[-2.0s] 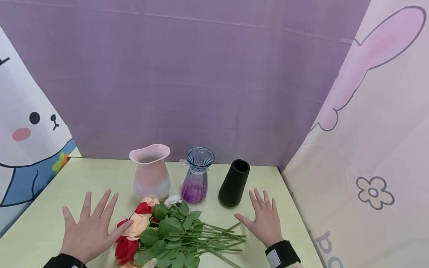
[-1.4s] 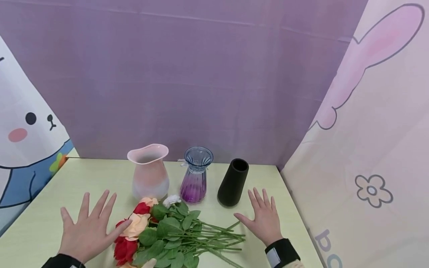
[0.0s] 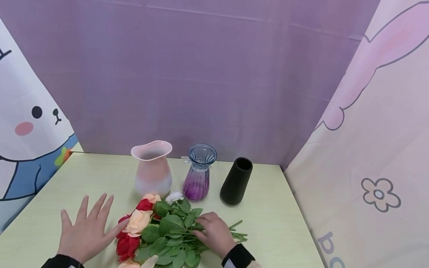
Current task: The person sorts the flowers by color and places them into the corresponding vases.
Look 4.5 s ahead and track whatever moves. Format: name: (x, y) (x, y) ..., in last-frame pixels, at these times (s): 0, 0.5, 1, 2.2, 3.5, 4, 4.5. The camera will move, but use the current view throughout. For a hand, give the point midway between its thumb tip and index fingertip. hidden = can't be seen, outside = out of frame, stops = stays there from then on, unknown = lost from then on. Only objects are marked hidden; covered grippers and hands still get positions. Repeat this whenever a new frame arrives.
peach rose: (139, 222) (138, 222) (137, 222) (162, 177) hidden (276, 122) (309, 114)
left hand: (122, 205) (121, 211) (121, 211) (131, 198) (150, 192) (157, 191) (163, 192)

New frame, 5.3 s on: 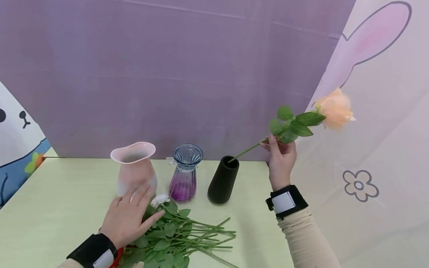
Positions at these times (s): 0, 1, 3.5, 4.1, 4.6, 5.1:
peach rose: (334, 109) (286, 136) (268, 140) stops
left hand: (155, 200) (158, 210) (124, 216) (123, 219) (122, 223) (123, 224)
right hand: (270, 139) (245, 155) (200, 193) (187, 207) (185, 213) (185, 213)

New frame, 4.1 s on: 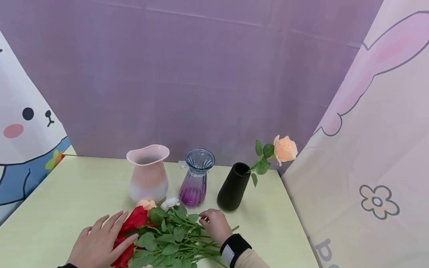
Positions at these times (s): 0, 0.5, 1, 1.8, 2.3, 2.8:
peach rose: (146, 204) (146, 204) (148, 203) (148, 196) (161, 180) (180, 160)
right hand: (198, 213) (195, 219) (195, 218) (196, 212) (198, 208) (205, 200)

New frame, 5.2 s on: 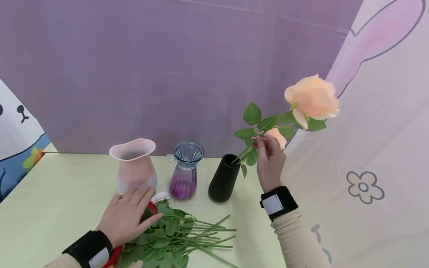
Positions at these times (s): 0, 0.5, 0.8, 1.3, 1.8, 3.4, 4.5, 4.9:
peach rose: hidden (284, 122) (277, 137) (272, 141) (268, 140) (263, 145) stops
left hand: (154, 201) (155, 205) (154, 206) (149, 208) (149, 209) (139, 210) (132, 217) (132, 216)

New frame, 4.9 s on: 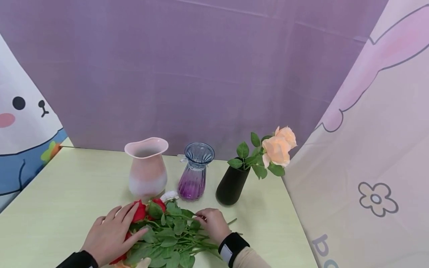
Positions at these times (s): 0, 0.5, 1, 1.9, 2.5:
red rose: (158, 205) (159, 206) (159, 207) (172, 177) hidden
right hand: (195, 212) (190, 217) (190, 215) (195, 198) unknown

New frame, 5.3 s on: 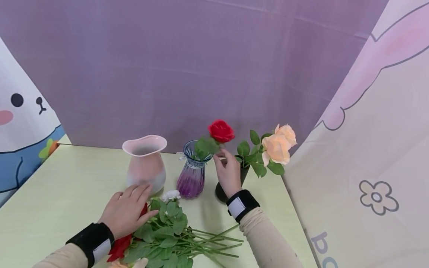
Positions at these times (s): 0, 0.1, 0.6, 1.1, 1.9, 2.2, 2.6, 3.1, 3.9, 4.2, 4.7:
red rose: (143, 210) (143, 210) (143, 210) (143, 210) (143, 210) (135, 210) (135, 206) (136, 196) (209, 107) (246, 86) (277, 85)
left hand: (153, 197) (152, 197) (146, 197) (137, 203) (132, 213) (133, 217) (131, 219) (131, 214) (140, 191) (145, 186) (147, 185)

